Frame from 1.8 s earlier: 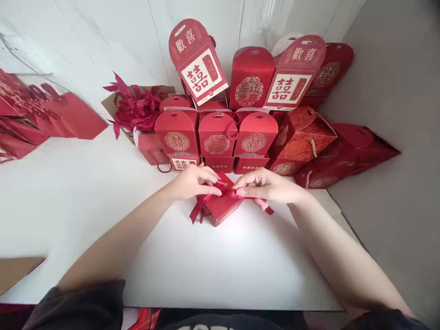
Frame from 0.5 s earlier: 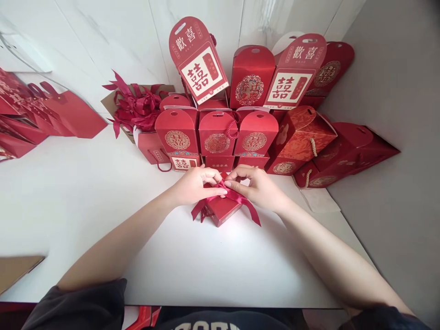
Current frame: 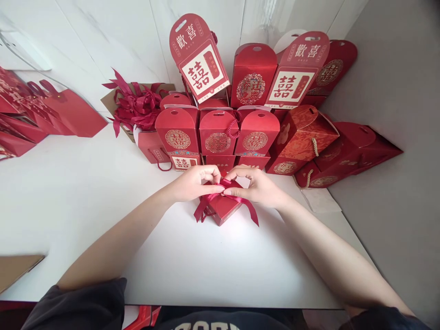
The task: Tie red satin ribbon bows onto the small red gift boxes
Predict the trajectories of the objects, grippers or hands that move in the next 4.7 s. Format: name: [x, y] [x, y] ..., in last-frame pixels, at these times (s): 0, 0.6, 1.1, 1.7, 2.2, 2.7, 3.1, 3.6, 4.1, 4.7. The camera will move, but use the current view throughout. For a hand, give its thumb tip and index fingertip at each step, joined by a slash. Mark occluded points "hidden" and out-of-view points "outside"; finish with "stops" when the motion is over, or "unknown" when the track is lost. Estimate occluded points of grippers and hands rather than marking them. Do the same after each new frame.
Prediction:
left hand: [226, 190]/[218, 187] [223, 187]/[216, 186] [224, 190]/[218, 186] [219, 188]/[225, 188] [218, 180]/[220, 184] [216, 185]/[208, 183] [216, 179]/[212, 187] [205, 182]/[202, 190] [200, 184]/[202, 184] [196, 190]/[209, 200]
right hand: [225, 193]/[224, 187] [225, 187]/[225, 190] [230, 191]/[224, 198] [227, 186]/[223, 184] [227, 181]/[220, 182] [228, 186]/[226, 188] [228, 188]/[225, 189] [235, 190]/[233, 190] [238, 189]/[235, 188] [231, 189]/[229, 189]

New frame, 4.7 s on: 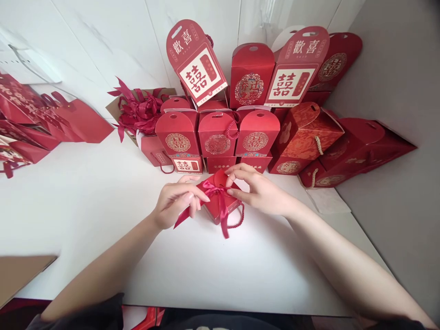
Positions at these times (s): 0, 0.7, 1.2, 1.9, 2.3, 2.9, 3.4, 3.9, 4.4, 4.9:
left hand: [195, 192]/[208, 202] [207, 190]/[210, 190] [206, 190]/[201, 201] [206, 186]/[202, 198] [206, 188]/[197, 198] [207, 189]/[200, 199] [209, 190]/[203, 201] [208, 189]/[202, 200] [209, 187]/[200, 200] [208, 190]/[208, 186]
right hand: [231, 191]/[229, 190] [228, 184]/[230, 189] [232, 186]/[240, 191] [226, 193]/[234, 196] [230, 185]/[236, 192] [231, 187]/[237, 198] [232, 188]/[244, 193] [233, 179]/[238, 188] [234, 175]/[234, 190] [240, 169]/[245, 175]

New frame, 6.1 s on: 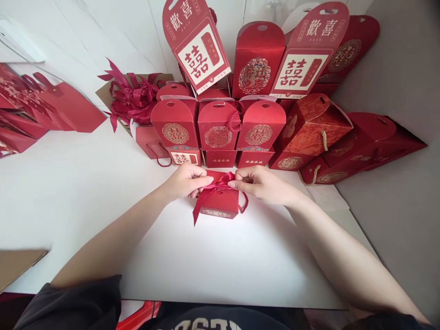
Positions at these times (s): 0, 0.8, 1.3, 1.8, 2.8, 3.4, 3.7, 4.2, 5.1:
red satin ribbon: [219, 184] [220, 189] [220, 190] [221, 192] [218, 195] [222, 194] [221, 190] [218, 185] [221, 193]
left hand: [213, 179]/[198, 190] [214, 179]/[200, 190] [215, 182]/[197, 193] [213, 182]/[198, 193] [215, 188]/[204, 199] [216, 183]/[205, 197] [217, 183]/[204, 196] [210, 176]/[198, 189] [214, 184]/[201, 197]
right hand: [229, 184]/[245, 191] [235, 167]/[228, 171] [231, 181]/[238, 196] [232, 185]/[244, 195] [223, 196]/[225, 197] [236, 195]/[236, 192] [234, 184]/[244, 195] [254, 183]/[260, 193] [235, 185]/[245, 195]

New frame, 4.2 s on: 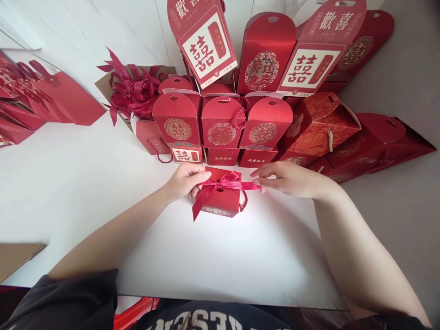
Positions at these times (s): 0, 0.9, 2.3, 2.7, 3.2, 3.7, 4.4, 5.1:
small red gift box: [221, 192] [225, 197] [222, 198] [222, 199] [224, 199] [225, 200] [223, 197] [222, 191]
red satin ribbon: [220, 183] [223, 192] [222, 191] [222, 193] [224, 194] [225, 192] [224, 191] [223, 186]
left hand: [212, 174]/[199, 187] [216, 183]/[202, 195] [217, 199]/[211, 172] [205, 208]/[199, 226] [205, 215]/[209, 221] [196, 184]/[192, 173] [214, 188]/[211, 187] [213, 175]/[200, 188]
right hand: [257, 182]/[263, 192] [238, 184]/[247, 195] [235, 177]/[237, 193] [234, 182]/[236, 194] [236, 171]/[224, 179] [244, 169]/[241, 188] [237, 167]/[229, 165] [200, 231]/[197, 205]

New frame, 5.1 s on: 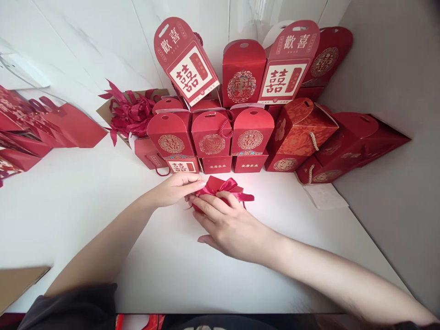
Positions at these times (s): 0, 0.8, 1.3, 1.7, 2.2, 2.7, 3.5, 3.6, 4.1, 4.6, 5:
small red gift box: [217, 198] [216, 196] [211, 201] [212, 204] [212, 206] [213, 210] [216, 211] [216, 212] [217, 213] [218, 207] [218, 212]
red satin ribbon: [217, 193] [214, 191] [216, 194] [217, 198] [215, 200] [212, 204] [218, 205] stops
left hand: [207, 184]/[196, 197] [208, 189]/[194, 198] [213, 194]/[190, 196] [213, 198]/[187, 194] [210, 193]/[192, 204] [210, 192]/[189, 205] [214, 201]/[191, 205] [216, 205]/[190, 203] [217, 217]/[193, 208] [212, 195]/[192, 206] [212, 199]/[193, 211]
right hand: [198, 239]/[195, 214] [204, 232]/[192, 218] [238, 232]/[226, 245] [254, 231]/[246, 243] [232, 192]/[239, 192] [236, 214]/[257, 220] [262, 199]/[258, 204] [253, 185]/[249, 190] [227, 197]/[243, 203] [228, 190]/[244, 195] [228, 197]/[246, 198]

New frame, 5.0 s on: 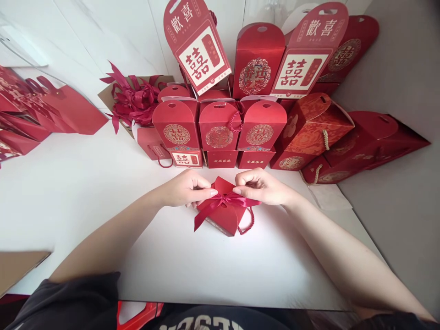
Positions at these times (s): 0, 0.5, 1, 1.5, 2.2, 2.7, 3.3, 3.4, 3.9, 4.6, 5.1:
small red gift box: [223, 206] [223, 207] [218, 199] [215, 199] [216, 201] [218, 201] [215, 199] [215, 199] [210, 184] [212, 180] [212, 179]
red satin ribbon: [224, 199] [224, 200] [215, 192] [218, 193] [220, 194] [218, 193] [214, 192] [214, 191] [208, 184] [211, 178] [211, 177]
left hand: [217, 193]/[197, 204] [216, 193]/[197, 205] [214, 181]/[197, 194] [216, 194]/[197, 193] [218, 192]/[192, 191] [213, 184]/[194, 197] [188, 220]/[204, 169] [199, 225]/[203, 167] [202, 204]/[201, 166] [205, 201]/[202, 168] [205, 200]/[203, 167]
right hand: [234, 192]/[252, 194] [236, 192]/[256, 195] [219, 234]/[219, 228] [238, 231]/[218, 238] [236, 195]/[246, 201] [247, 214]/[242, 218] [241, 201]/[239, 202] [240, 202]/[239, 202] [231, 193]/[226, 172] [225, 203]/[223, 169] [226, 201]/[225, 166]

